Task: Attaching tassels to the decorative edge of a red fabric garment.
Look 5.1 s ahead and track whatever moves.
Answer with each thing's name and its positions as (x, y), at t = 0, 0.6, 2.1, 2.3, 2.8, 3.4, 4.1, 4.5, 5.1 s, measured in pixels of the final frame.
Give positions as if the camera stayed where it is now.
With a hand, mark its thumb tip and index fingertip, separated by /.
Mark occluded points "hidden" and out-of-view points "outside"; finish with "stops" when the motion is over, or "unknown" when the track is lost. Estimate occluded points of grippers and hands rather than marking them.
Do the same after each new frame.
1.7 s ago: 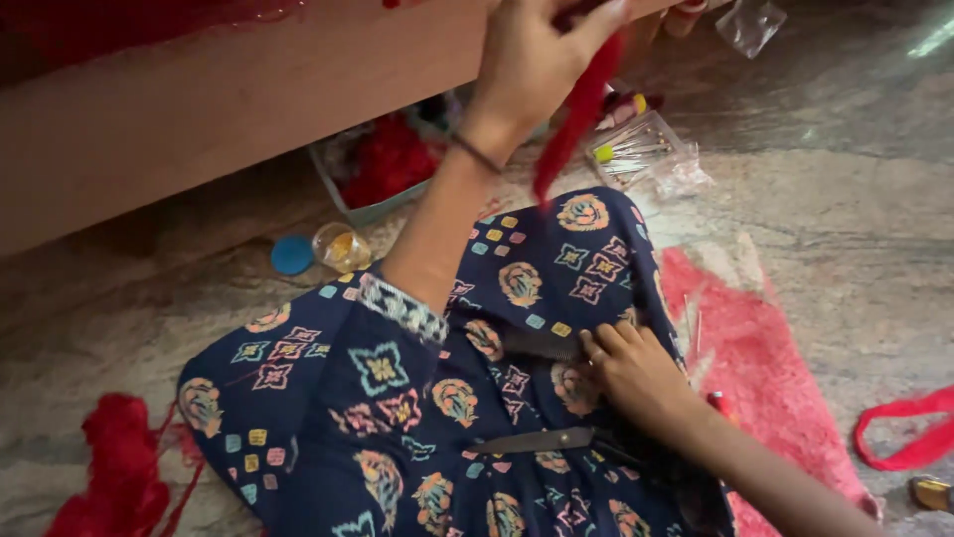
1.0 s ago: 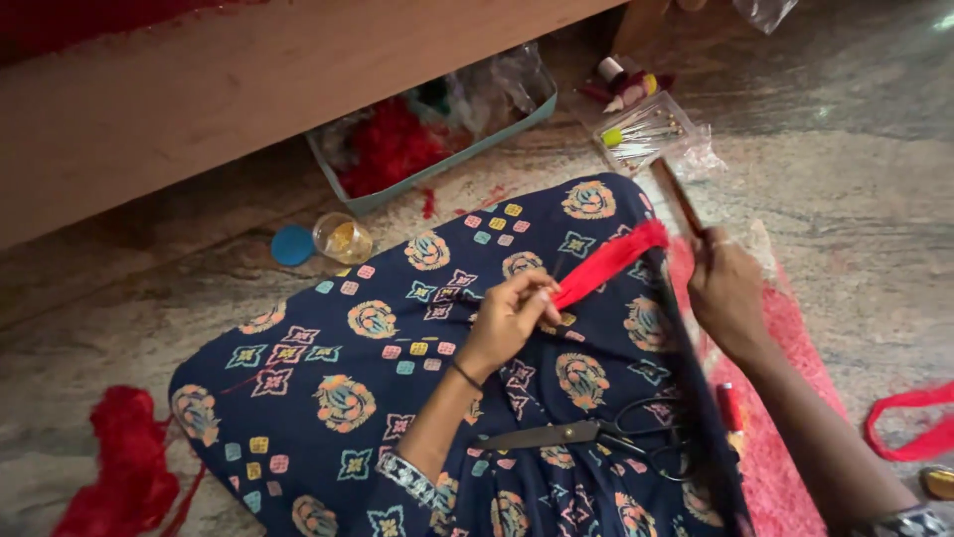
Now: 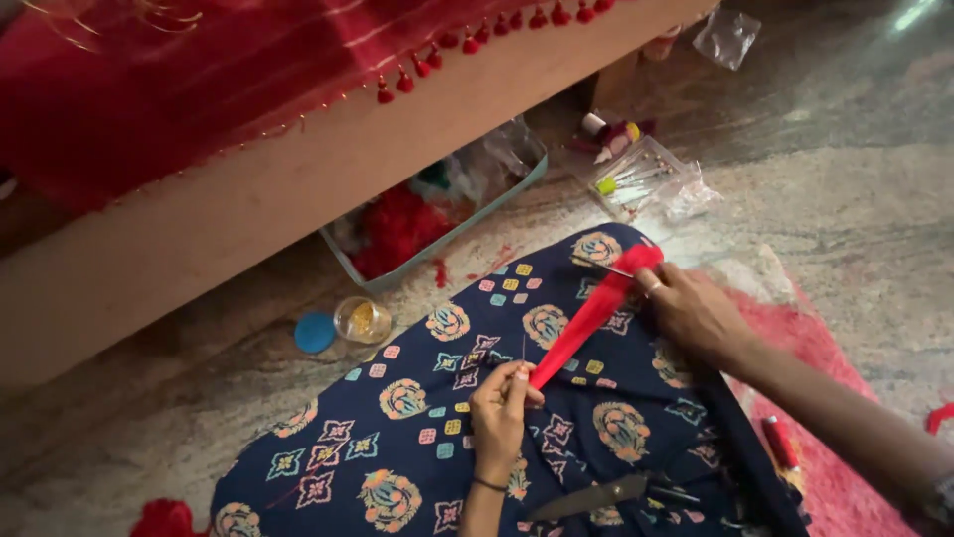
red thread bundle: (592, 315) (592, 325) (598, 336) (592, 339) (574, 322) (564, 325) (578, 269) (535, 297) (468, 291)
dark brown comb: (614, 270) (620, 291) (680, 298) (660, 359) (578, 508) (578, 508) (578, 508) hidden hidden
sewing needle: (525, 351) (528, 366) (520, 393) (514, 364) (548, 297) (546, 263) (635, 115) (551, 178) (477, 232)
left hand: (521, 369)/(534, 369) (526, 383)/(534, 383) (525, 388)/(522, 383) (523, 372)/(520, 370) (527, 324)/(541, 307) (530, 296)/(529, 290) (482, 344)/(478, 341) (351, 154)/(351, 148) (358, 157)/(357, 148)
right hand: (666, 277)/(659, 260) (655, 307)/(641, 282) (709, 343)/(703, 303) (697, 376)/(694, 381) (564, 280)/(556, 282) (540, 229)/(535, 234) (669, 31)/(633, 45) (513, 187)/(497, 187) (475, 206)/(466, 211)

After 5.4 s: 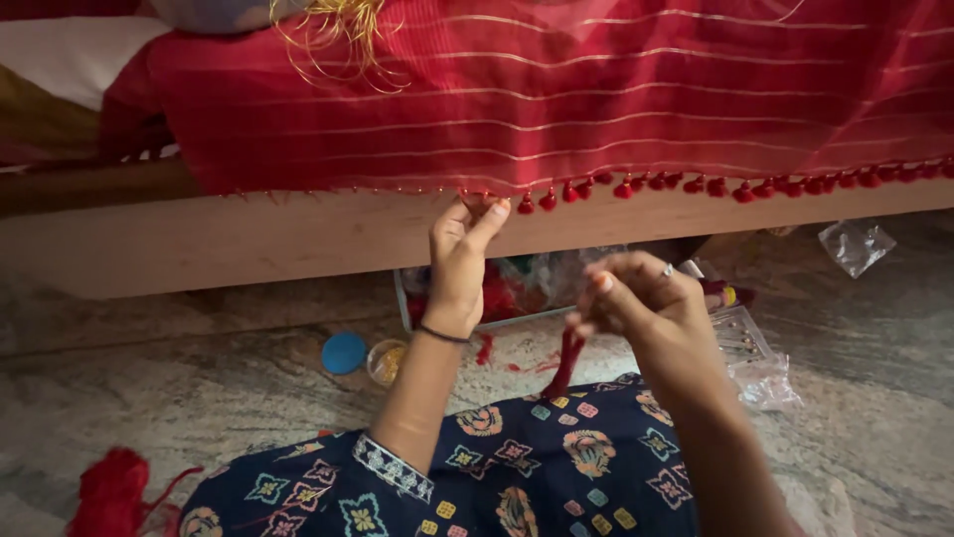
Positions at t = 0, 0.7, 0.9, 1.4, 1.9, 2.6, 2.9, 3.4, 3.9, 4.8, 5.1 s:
red thread bundle: (566, 362) (543, 276) (553, 297) (600, 296) (555, 327) (568, 336) (568, 327) (563, 324) (569, 328) (549, 311) (528, 303)
sewing needle: (587, 301) (552, 208) (565, 200) (547, 203) (577, 235) (574, 245) (571, 245) (572, 237) (521, 201) hidden hidden
left hand: (501, 207)/(503, 205) (508, 195)/(512, 196) (517, 195)/(517, 191) (518, 201)/(524, 199) (519, 229)/(515, 227) (513, 231)/(513, 229) (513, 229)/(511, 227) (513, 224)/(511, 222) (519, 217)/(516, 215) (560, 215)/(569, 196) (541, 207)/(559, 210)
right hand: (603, 279)/(588, 275) (546, 215)/(547, 212) (565, 209)/(560, 205) (561, 214)/(562, 222) (550, 230)/(553, 233) (549, 232)/(552, 236) (549, 232)/(547, 235) (551, 226)/(548, 228) (544, 214)/(540, 208) (590, 186)/(592, 185) (563, 180)/(565, 178)

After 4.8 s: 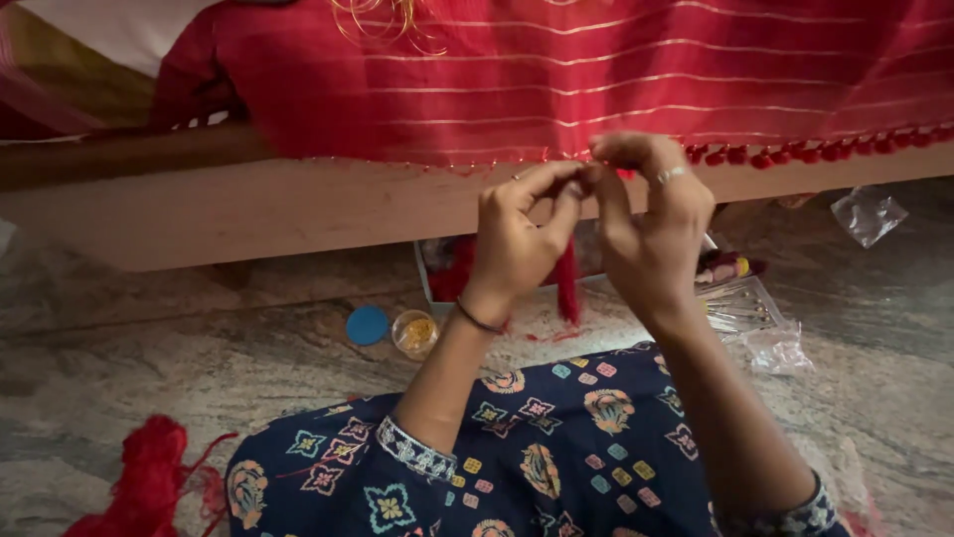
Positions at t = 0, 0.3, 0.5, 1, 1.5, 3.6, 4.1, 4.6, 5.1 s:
red thread bundle: (568, 280) (546, 274) (547, 276) (552, 282) (537, 288) (584, 92) (588, 78) (573, 208) (563, 292)
left hand: (577, 184)/(586, 166) (556, 179)/(575, 182) (549, 186)/(568, 188) (551, 190)/(570, 191) (542, 189)/(565, 196) (547, 196)/(566, 212) (553, 207)/(574, 219) (565, 214)/(569, 187) (560, 216)/(536, 216)
right hand: (608, 153)/(611, 152) (580, 149)/(583, 146) (570, 158)/(571, 153) (586, 145)/(584, 140) (569, 139)/(568, 137) unknown

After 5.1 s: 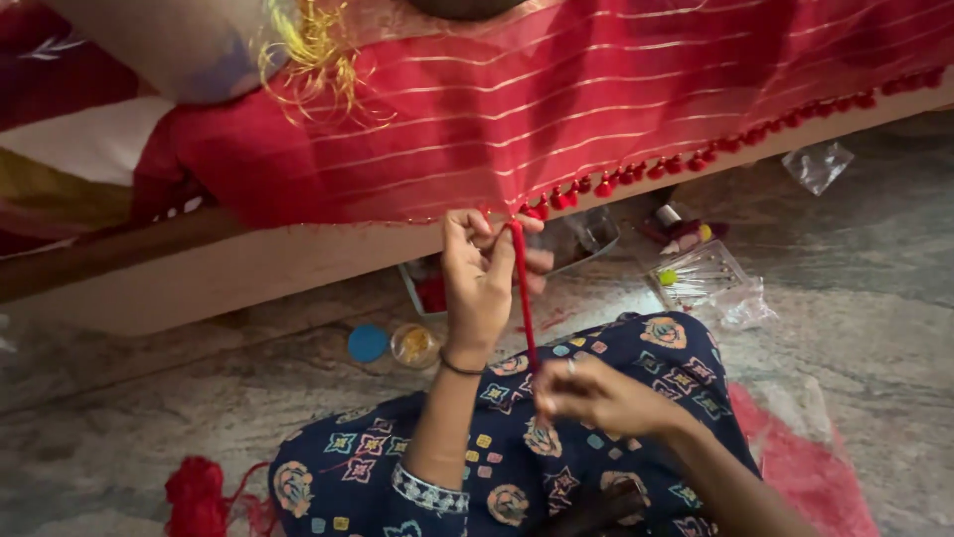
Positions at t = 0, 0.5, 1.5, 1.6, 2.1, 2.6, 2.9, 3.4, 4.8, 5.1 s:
red thread bundle: (525, 298) (505, 254) (505, 262) (503, 270) (508, 273) (564, 268) (526, 263) (502, 305) (524, 261) (534, 275)
left hand: (509, 229)/(486, 231) (505, 254)/(490, 258) (493, 242)/(491, 245) (492, 244)/(489, 246) (489, 228)/(516, 228) (492, 232)/(505, 228) (475, 240)/(470, 236) (482, 237)/(496, 234) (507, 213)/(526, 204) (509, 213)/(529, 202)
right hand: (544, 411)/(547, 414) (508, 232)/(500, 245) (508, 260)/(489, 265) (507, 260)/(489, 263) (514, 256)/(499, 273) (582, 259)/(558, 267) (578, 296)/(568, 309) (518, 289)/(507, 269) (543, 220)/(543, 207) (536, 224)/(538, 212)

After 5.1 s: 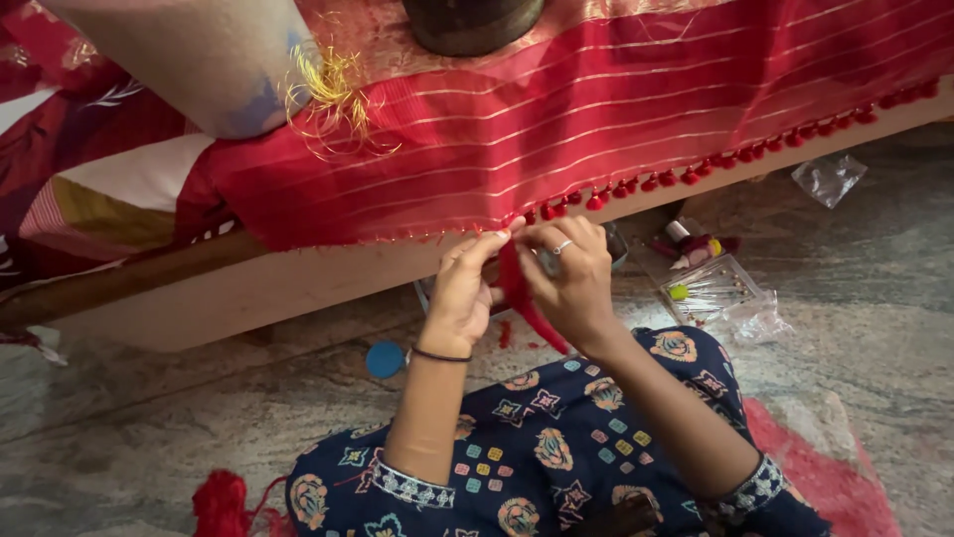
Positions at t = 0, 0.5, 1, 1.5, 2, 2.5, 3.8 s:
red thread bundle: (522, 295) (514, 290) (519, 294) (529, 289) (505, 291) (529, 312) (496, 286)
dark brown comb: (617, 519) (617, 519) (617, 519) (595, 255) (566, 267) (609, 381) (626, 458)
left hand: (497, 236)/(517, 225) (501, 241)/(518, 236) (504, 239)/(520, 236) (499, 240)/(517, 240) (510, 254)/(522, 249) (510, 256)/(527, 256) (489, 249)/(494, 243)
right hand: (521, 247)/(522, 235) (571, 368)/(570, 360) (611, 431)/(585, 418) (624, 272)/(599, 255) (600, 268)/(574, 260) (634, 372)/(617, 361) (493, 204)/(484, 192)

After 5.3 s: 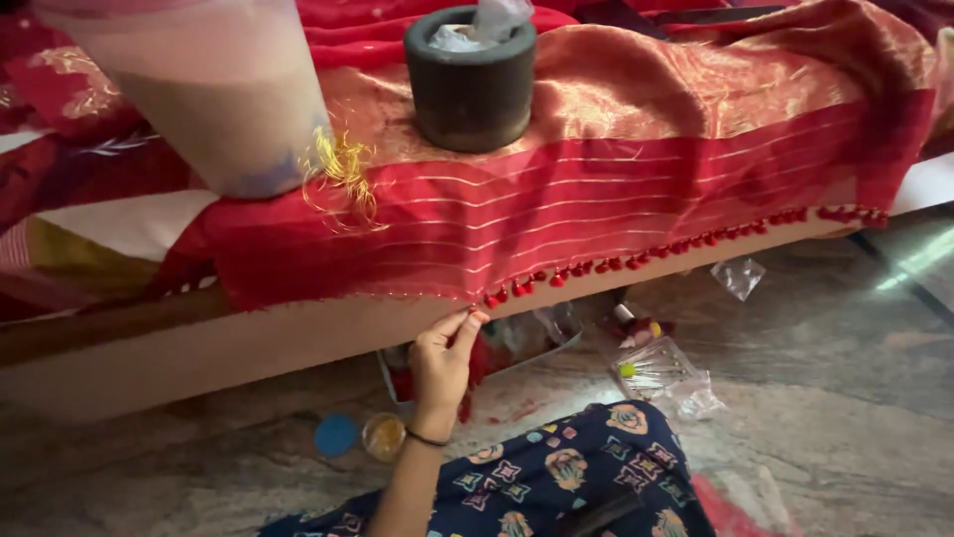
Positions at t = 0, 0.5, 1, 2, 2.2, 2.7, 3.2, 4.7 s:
red thread bundle: (473, 370) (495, 364) (492, 371) (496, 373) (493, 370) (487, 366) (470, 350) (491, 358)
left hand: (475, 315)/(479, 315) (489, 314)/(494, 313) (489, 318)/(492, 317) (491, 325)/(497, 326) (491, 323)/(502, 324) (484, 324)/(490, 323) (480, 330)/(483, 329) (474, 322)/(480, 323)

